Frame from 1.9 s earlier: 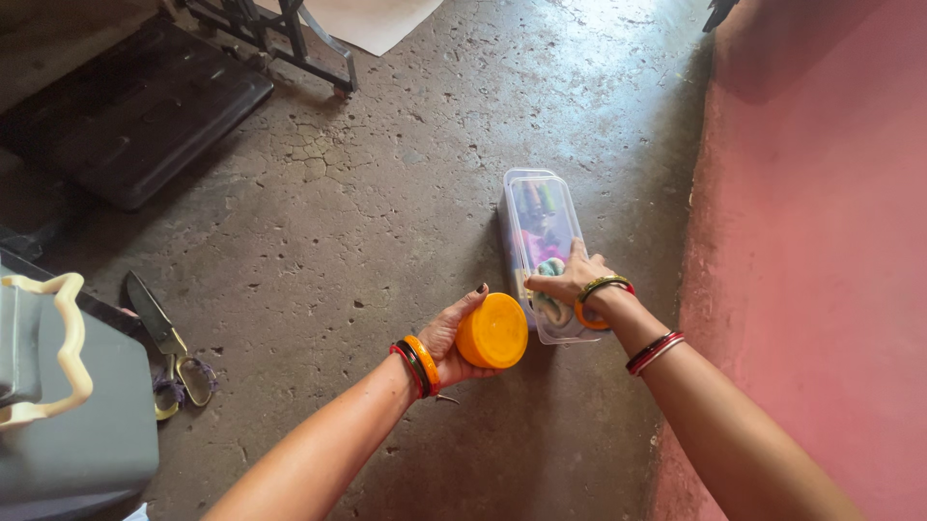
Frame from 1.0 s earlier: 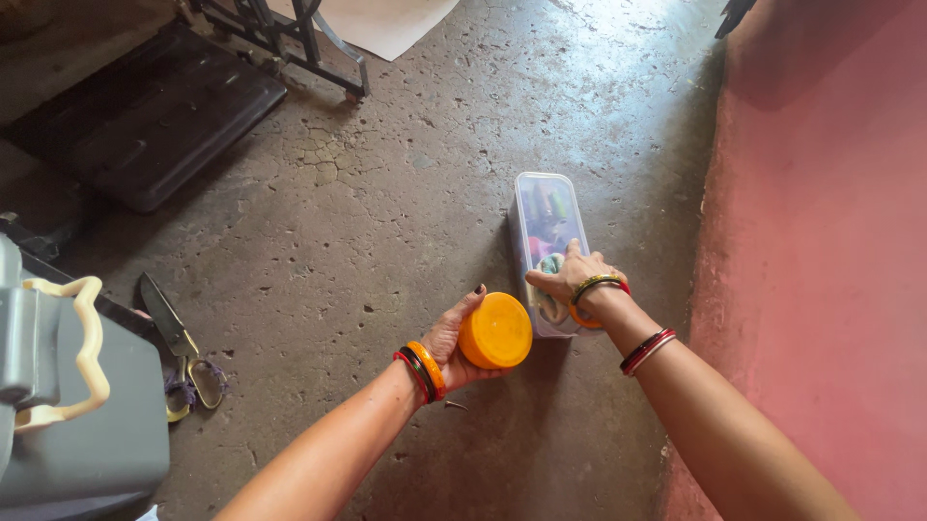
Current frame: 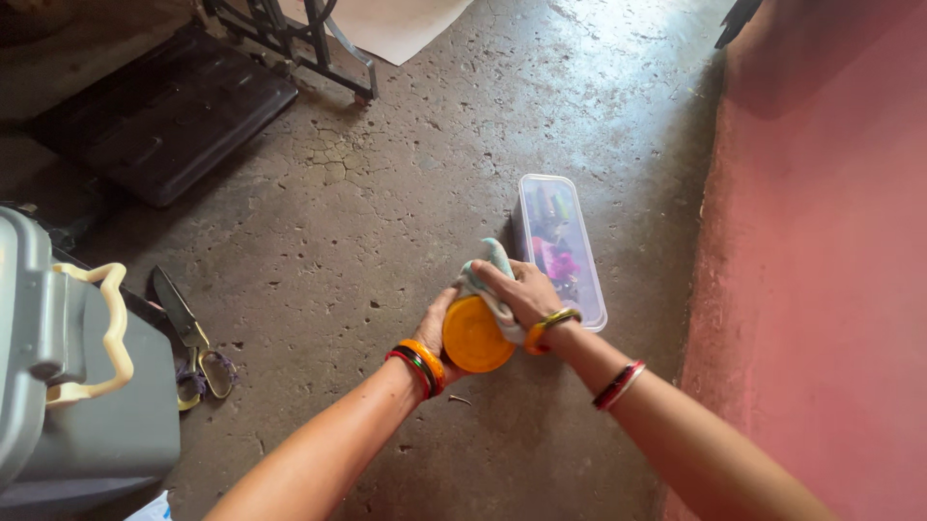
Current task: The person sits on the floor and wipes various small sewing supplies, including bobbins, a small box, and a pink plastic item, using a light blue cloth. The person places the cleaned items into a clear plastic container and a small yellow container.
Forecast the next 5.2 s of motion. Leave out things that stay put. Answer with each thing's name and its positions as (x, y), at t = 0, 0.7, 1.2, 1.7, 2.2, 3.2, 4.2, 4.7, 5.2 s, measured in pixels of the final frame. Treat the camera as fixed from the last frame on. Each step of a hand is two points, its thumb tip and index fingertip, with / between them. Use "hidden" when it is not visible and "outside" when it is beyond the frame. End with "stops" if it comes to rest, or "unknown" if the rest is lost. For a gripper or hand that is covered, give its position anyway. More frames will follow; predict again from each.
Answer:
clear plastic box with lid: (559, 253) (559, 253) (559, 253) (559, 253) (588, 248) (661, 273) stops
small round yellow container: (477, 334) (480, 362) (503, 297) (564, 251) (591, 249) (681, 272) stops
light blue cloth: (492, 282) (498, 304) (539, 284) (595, 254) (624, 252) (532, 265) (369, 321) (407, 292) (440, 305)
large brass-handled scissors: (191, 337) (191, 337) (191, 337) (191, 337) (191, 337) (191, 337) (175, 292) (332, 303) (445, 359)
left hand: (449, 280)/(500, 292) (462, 292)/(476, 319) (475, 280)/(492, 290) (544, 263)/(520, 267) (575, 262)/(555, 260) (495, 293)/(483, 274) (222, 301)/(182, 281) (360, 296)/(351, 286) (448, 360)/(468, 331)
right hand: (475, 268)/(480, 281) (478, 318)/(480, 310) (525, 275)/(525, 259) (591, 245)/(608, 239) (609, 246)/(608, 254) (525, 257)/(534, 240) (371, 317)/(381, 306) (412, 277)/(409, 271) (443, 309)/(438, 290)

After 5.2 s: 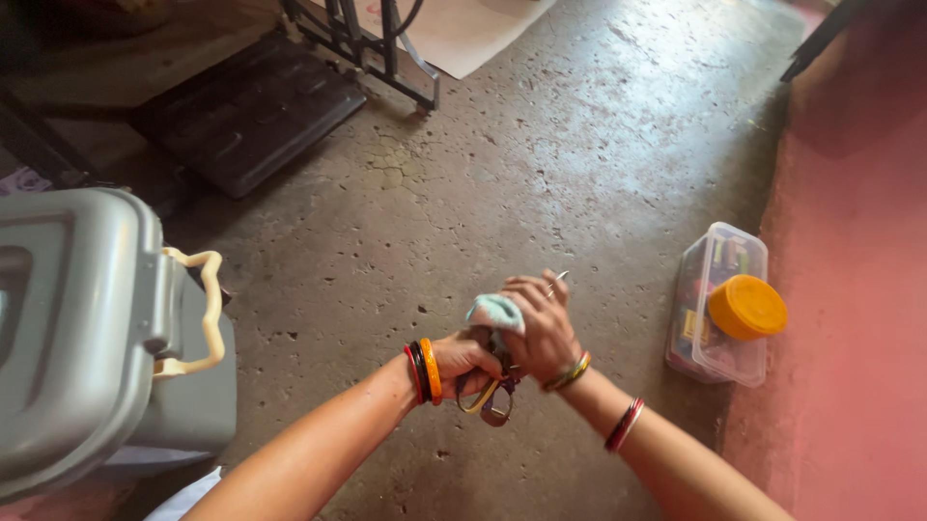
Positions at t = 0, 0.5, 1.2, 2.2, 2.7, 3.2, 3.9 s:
light blue cloth: (495, 316) (579, 299) (597, 274) (568, 295) (569, 289) (559, 291) (568, 313)
large brass-handled scissors: (500, 369) (512, 325) (534, 336) (546, 307) (533, 310) (520, 307) (519, 309)
left hand: (497, 370)/(518, 343) (510, 336)/(524, 315) (536, 351)/(538, 331) (512, 336)/(506, 284) (533, 364)/(493, 285) (509, 351)/(485, 304) (521, 312)/(524, 334)
right hand: (499, 320)/(494, 301) (605, 264)/(573, 280) (597, 254)/(576, 272) (561, 282)/(555, 279) (541, 288)/(545, 288) (538, 281)/(538, 283) (580, 278)/(552, 277)

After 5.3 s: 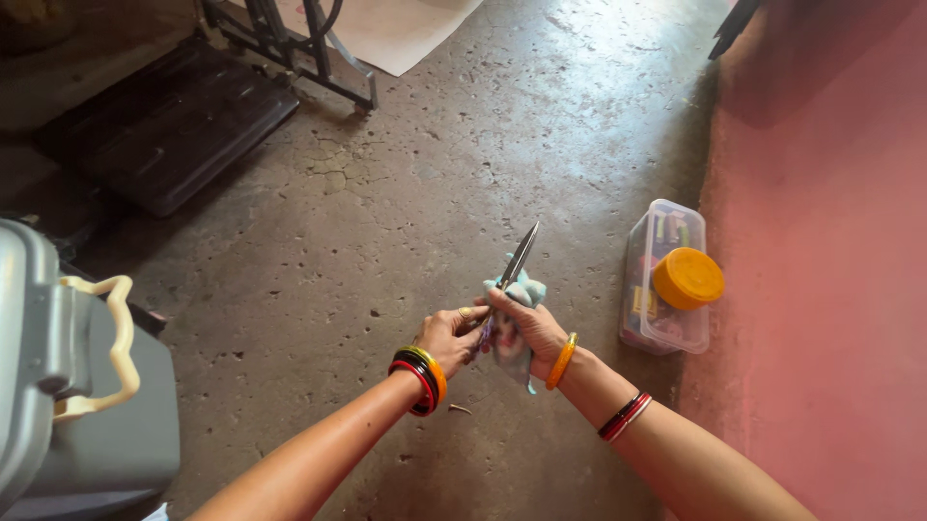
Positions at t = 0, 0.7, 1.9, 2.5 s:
small round yellow container: (688, 278) (688, 278) (698, 262) (556, 292)
light blue cloth: (516, 308) (645, 224) (663, 243) (566, 276)
large brass-handled scissors: (501, 289) (623, 269) (514, 316) (514, 328)
left hand: (489, 325)/(497, 310) (505, 328)/(514, 325) (523, 287)/(523, 301) (527, 299)/(523, 310)
right hand: (494, 294)/(483, 305) (627, 241)/(660, 225) (648, 266)/(682, 242) (576, 290)/(584, 262)

